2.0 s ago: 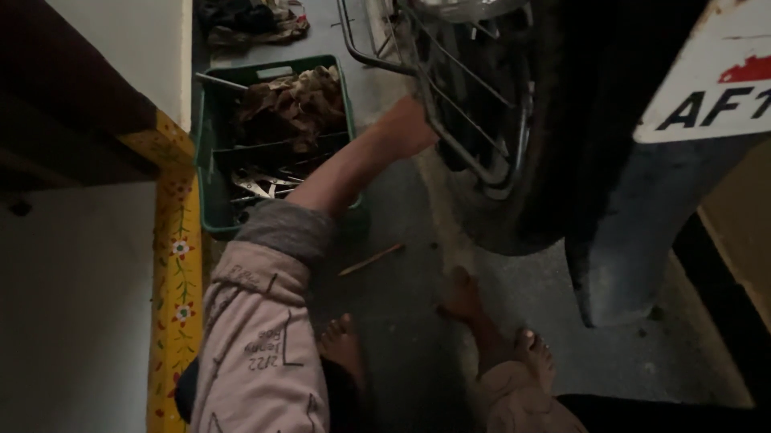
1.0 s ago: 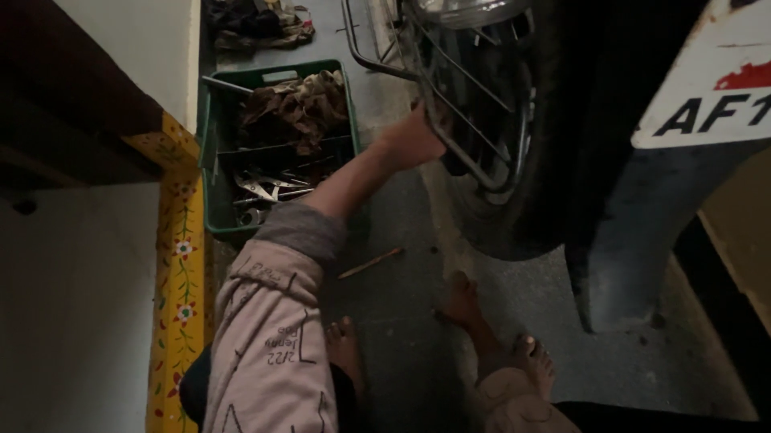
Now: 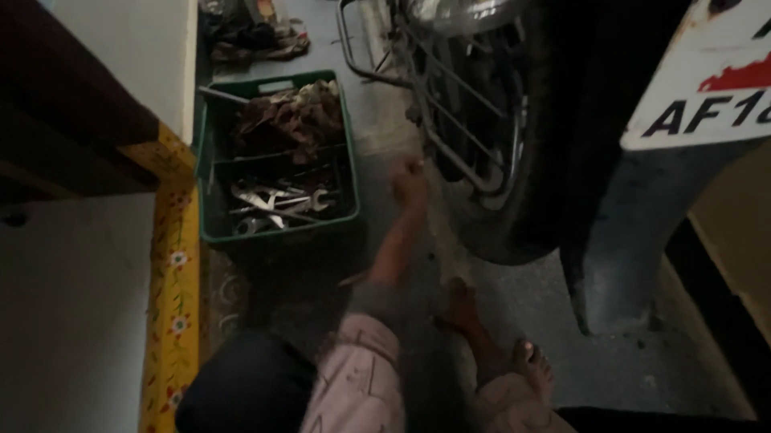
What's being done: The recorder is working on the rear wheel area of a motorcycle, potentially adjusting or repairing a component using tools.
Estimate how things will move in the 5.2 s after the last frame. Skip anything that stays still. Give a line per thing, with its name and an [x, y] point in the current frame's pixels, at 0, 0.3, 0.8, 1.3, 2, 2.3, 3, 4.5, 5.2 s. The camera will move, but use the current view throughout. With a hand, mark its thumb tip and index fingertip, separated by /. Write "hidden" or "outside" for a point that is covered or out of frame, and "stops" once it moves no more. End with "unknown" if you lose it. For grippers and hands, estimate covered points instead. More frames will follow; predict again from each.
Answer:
small metal wrench: [418, 162] [418, 159] [427, 160] [425, 153] [420, 147] [420, 149] hidden hidden hidden
left hand: [422, 159]/[422, 157] [427, 142]/[429, 138] [431, 156]/[425, 152] [427, 149]/[427, 149] [424, 145]/[422, 153] [420, 145]/[427, 158] [407, 206]/[401, 214] [417, 150]/[413, 152] [441, 158]/[446, 131]
right hand: [431, 316]/[454, 276] [449, 331]/[467, 293] [432, 311]/[454, 274] [431, 315]/[456, 277] [425, 352]/[443, 316] [427, 311]/[441, 282] [440, 263]/[434, 268] [431, 301]/[437, 305] [434, 304]/[431, 314]

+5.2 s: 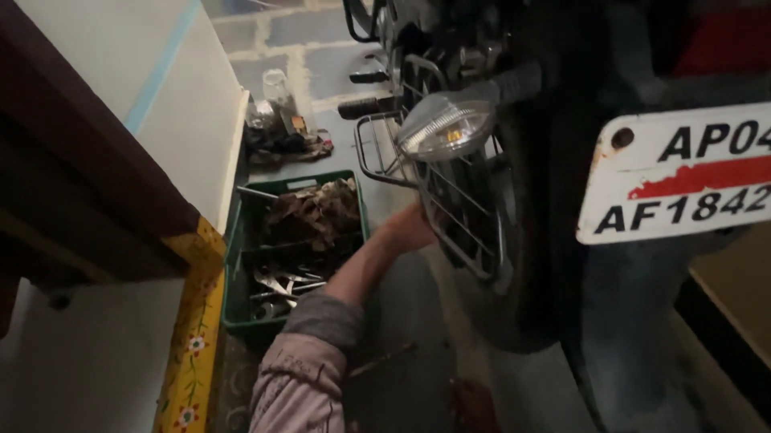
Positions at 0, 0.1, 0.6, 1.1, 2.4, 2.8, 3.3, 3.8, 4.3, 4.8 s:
small metal wrench: hidden hidden hidden hidden [426, 209] [436, 227] [433, 227] stops
left hand: [452, 233]/[455, 209] [450, 229]/[456, 212] [447, 229]/[448, 222] [444, 224]/[449, 215] [422, 224]/[424, 221] [422, 225]/[424, 222] [429, 225]/[430, 222] [429, 230]/[431, 227] [421, 230]/[425, 228] [423, 236]/[422, 230]

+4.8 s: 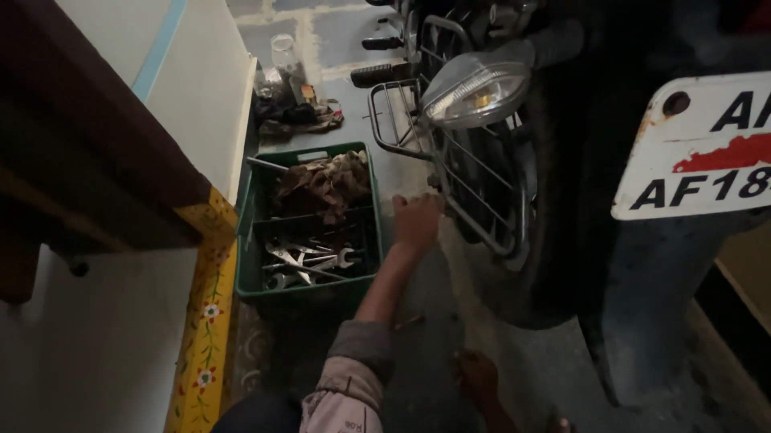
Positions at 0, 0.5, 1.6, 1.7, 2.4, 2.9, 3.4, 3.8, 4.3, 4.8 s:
small metal wrench: [438, 202] [444, 223] [458, 231] [457, 230] [456, 228] [435, 215] [441, 208] hidden hidden hidden
left hand: [433, 212]/[432, 207] [447, 220]/[447, 218] [465, 233]/[456, 232] [466, 231]/[456, 231] [460, 240]/[453, 233] [425, 225]/[428, 218] [426, 213]/[427, 207] [430, 205]/[429, 205] [433, 205]/[430, 202] [434, 206]/[434, 196]
right hand: [454, 352]/[458, 365] [450, 347]/[451, 355] [456, 342]/[457, 351] [456, 344]/[458, 349] [453, 343]/[455, 350] [452, 340]/[454, 351] stops

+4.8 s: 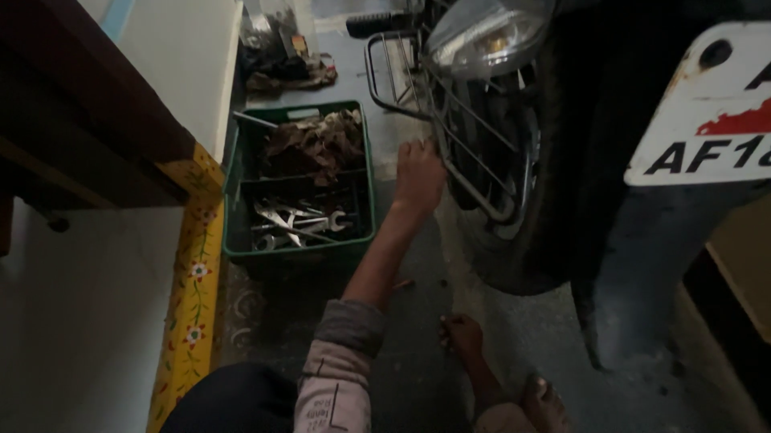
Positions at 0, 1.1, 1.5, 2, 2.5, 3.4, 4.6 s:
small metal wrench: hidden hidden hidden [439, 205] [428, 188] hidden hidden
left hand: [431, 174]/[431, 163] [467, 157]/[465, 138] [461, 157]/[463, 141] [438, 206]/[438, 204] [418, 195]/[414, 195] [435, 168]/[438, 164] [435, 167]/[443, 147]

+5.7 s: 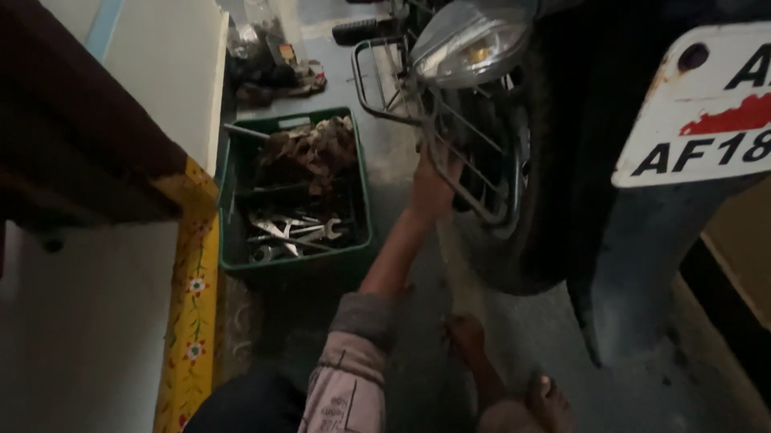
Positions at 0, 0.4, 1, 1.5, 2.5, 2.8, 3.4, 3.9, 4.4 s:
left hand: [463, 160]/[451, 132] [459, 157]/[442, 131] [454, 158]/[460, 129] [438, 174]/[457, 146] [440, 178]/[455, 160] [435, 180]/[454, 162] [428, 185]/[434, 178] [426, 184]/[429, 174] [444, 176]/[445, 156]

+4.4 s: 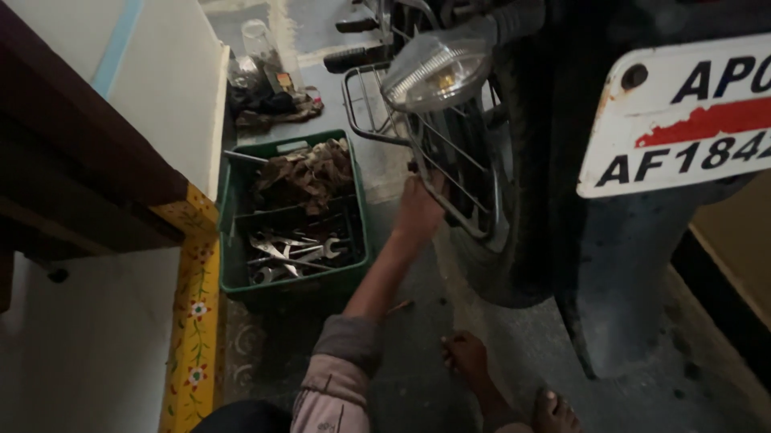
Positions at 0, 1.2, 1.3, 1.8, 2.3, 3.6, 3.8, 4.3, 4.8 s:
small metal wrench: hidden [428, 209] [432, 221] [422, 222] [420, 183] [419, 204] [427, 216] [423, 210] hidden
left hand: [441, 191]/[441, 172] [430, 213]/[431, 210] [434, 214]/[429, 213] [416, 224]/[411, 225] [420, 189]/[411, 183] [415, 208]/[418, 205] [429, 215]/[420, 218] [418, 217]/[422, 209] [424, 195]/[429, 184]

